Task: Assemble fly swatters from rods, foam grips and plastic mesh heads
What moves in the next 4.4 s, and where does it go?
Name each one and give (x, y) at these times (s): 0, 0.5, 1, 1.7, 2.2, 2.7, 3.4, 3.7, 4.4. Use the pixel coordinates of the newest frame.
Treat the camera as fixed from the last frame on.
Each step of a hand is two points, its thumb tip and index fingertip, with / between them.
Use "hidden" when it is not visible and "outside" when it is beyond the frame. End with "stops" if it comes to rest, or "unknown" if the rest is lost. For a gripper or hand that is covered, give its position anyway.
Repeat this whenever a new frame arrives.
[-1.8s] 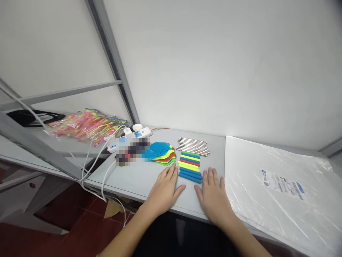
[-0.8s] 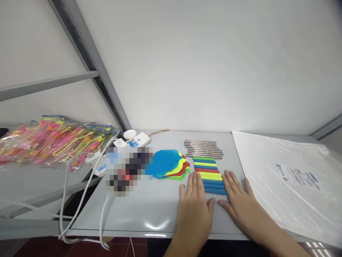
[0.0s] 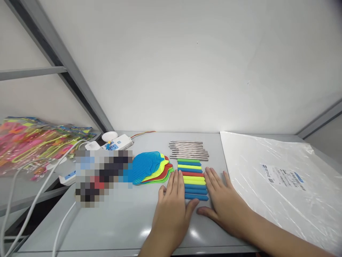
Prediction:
blue foam grip: (194, 198) (194, 198) (194, 198) (195, 201) (196, 210) (198, 212) (156, 184) (198, 182) (210, 203)
telescopic metal rod: (186, 142) (186, 142) (186, 142) (186, 142) (185, 144) (187, 140) (224, 163) (232, 156) (232, 160)
left hand: (196, 198)/(183, 172) (192, 203)/(182, 176) (187, 208)/(186, 192) (185, 214)/(187, 196) (189, 221)/(185, 200) (189, 227)/(187, 218) (134, 164)/(140, 171) (208, 159)/(207, 172) (226, 204)/(220, 211)
right hand: (199, 207)/(201, 175) (204, 209)/(204, 175) (204, 208)/(204, 175) (188, 140)/(187, 142) (181, 145)/(182, 145) (185, 142)/(185, 141) (220, 156)/(218, 156) (232, 147)/(227, 148) (233, 149)/(222, 152)

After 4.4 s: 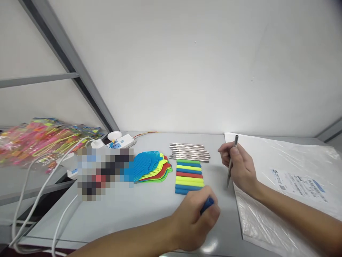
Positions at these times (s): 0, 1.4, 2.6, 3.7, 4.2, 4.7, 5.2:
blue foam grip: (206, 206) (196, 209) (181, 212) (173, 217) (165, 221) (116, 225) (95, 225)
telescopic metal rod: (232, 161) (252, 202) (214, 210) (199, 219) (190, 221) (128, 204) (95, 180)
left hand: (220, 207)/(214, 215) (204, 215)/(202, 208) (190, 209)/(181, 220) (168, 219)/(167, 220) (159, 216)/(151, 229) (122, 223)/(129, 229) (91, 189)/(104, 201)
right hand: (232, 148)/(220, 151) (265, 195)/(255, 202) (205, 209)/(197, 215) (202, 222)/(200, 226) (191, 221)/(189, 224) (129, 193)/(126, 184) (128, 188)/(131, 186)

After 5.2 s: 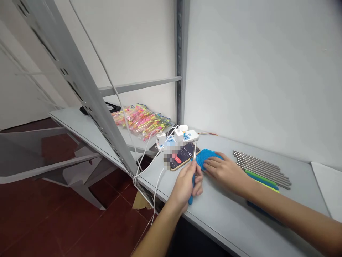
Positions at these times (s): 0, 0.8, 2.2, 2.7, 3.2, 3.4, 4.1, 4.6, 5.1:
blue foam grip: (192, 187) (196, 156) (272, 202) hidden hidden hidden (278, 191) (283, 216) (274, 207)
telescopic metal rod: (194, 154) (199, 130) (282, 192) (291, 196) (307, 204) (300, 201) (323, 188) (314, 201) (310, 196)
blue mesh swatter head: (208, 158) (214, 160) (307, 175) (318, 176) outside (339, 184) outside outside outside
left hand: (194, 160)/(200, 173) (202, 136)/(203, 147) (289, 202)/(282, 201) (294, 207)/(290, 197) (308, 213)/(309, 202) (302, 211)/(303, 205) outside/(332, 203) (319, 193)/(332, 216) (311, 193)/(326, 212)
right hand: (206, 171)/(204, 171) (237, 174)/(225, 169) (327, 188)/(331, 209) (331, 191)/outside outside (338, 189)/outside outside (327, 185)/(341, 213) (335, 179)/(339, 205)

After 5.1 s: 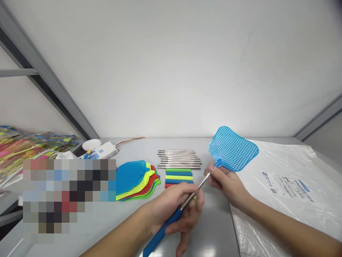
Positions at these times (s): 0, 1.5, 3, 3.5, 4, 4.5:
blue foam grip: (162, 233) (159, 241) hidden hidden outside outside
telescopic metal rod: (196, 191) (223, 162) (268, 204) (308, 248) outside outside
blue mesh swatter head: (232, 148) (270, 109) hidden hidden hidden hidden
left hand: (198, 185)/(202, 207) (203, 186)/(198, 208) outside outside outside outside
right hand: (208, 164)/(215, 185) (220, 157)/(226, 173) (264, 179)/(271, 207) (254, 223)/outside (263, 250)/outside (277, 229)/outside

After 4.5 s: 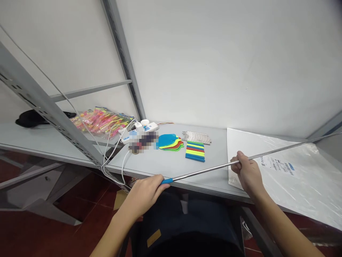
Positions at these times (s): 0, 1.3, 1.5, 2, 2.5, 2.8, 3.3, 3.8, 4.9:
blue foam grip: (163, 182) (160, 183) (149, 182) (164, 169) (170, 163) (168, 157) (197, 146) (240, 142) (224, 159)
telescopic metal rod: (255, 156) (230, 162) (214, 163) (202, 152) (188, 147) (187, 145) (205, 134) (234, 135) (222, 145)
blue mesh swatter head: hidden (309, 138) (279, 141) (243, 132) (216, 129) (212, 126) (224, 116) (222, 122) (219, 133)
left hand: (168, 183)/(160, 189) (161, 186)/(163, 183) (153, 184)/(154, 183) (171, 165)/(169, 170) (176, 156)/(176, 165) (174, 150)/(174, 159) (194, 140)/(199, 152) (209, 133)/(207, 127) (165, 141)/(166, 137)
right hand: (236, 153)/(241, 168) (260, 145)/(248, 144) (259, 143)/(264, 145) (227, 135)/(227, 142) (197, 136)/(188, 135) (218, 120)/(214, 118) (200, 132)/(198, 130) (233, 137)/(233, 137) (219, 141)/(222, 140)

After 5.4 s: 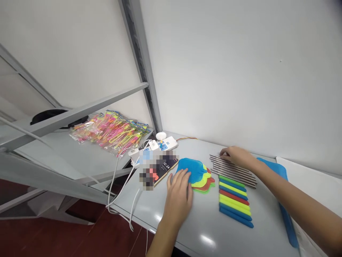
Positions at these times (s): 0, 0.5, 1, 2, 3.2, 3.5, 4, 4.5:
blue foam grip: (236, 218) (236, 218) (236, 218) (227, 217) (236, 223) (236, 225) (204, 221) (180, 218)
telescopic metal rod: (227, 158) (240, 149) (310, 249) hidden hidden hidden (245, 224) (176, 191)
left hand: (188, 185)/(192, 174) (193, 191)/(200, 186) (222, 222)/(225, 220) (242, 225)/(243, 219) (249, 237)/(252, 246) (252, 240)/(258, 240) (226, 223)/(226, 234) (179, 195)/(183, 200)
right hand: (222, 156)/(222, 157) (235, 148)/(234, 148) (284, 209)/(280, 208) (330, 224)/outside (295, 196)/(290, 237) (311, 205)/(296, 247) (234, 189)/(225, 199) (193, 184)/(191, 170)

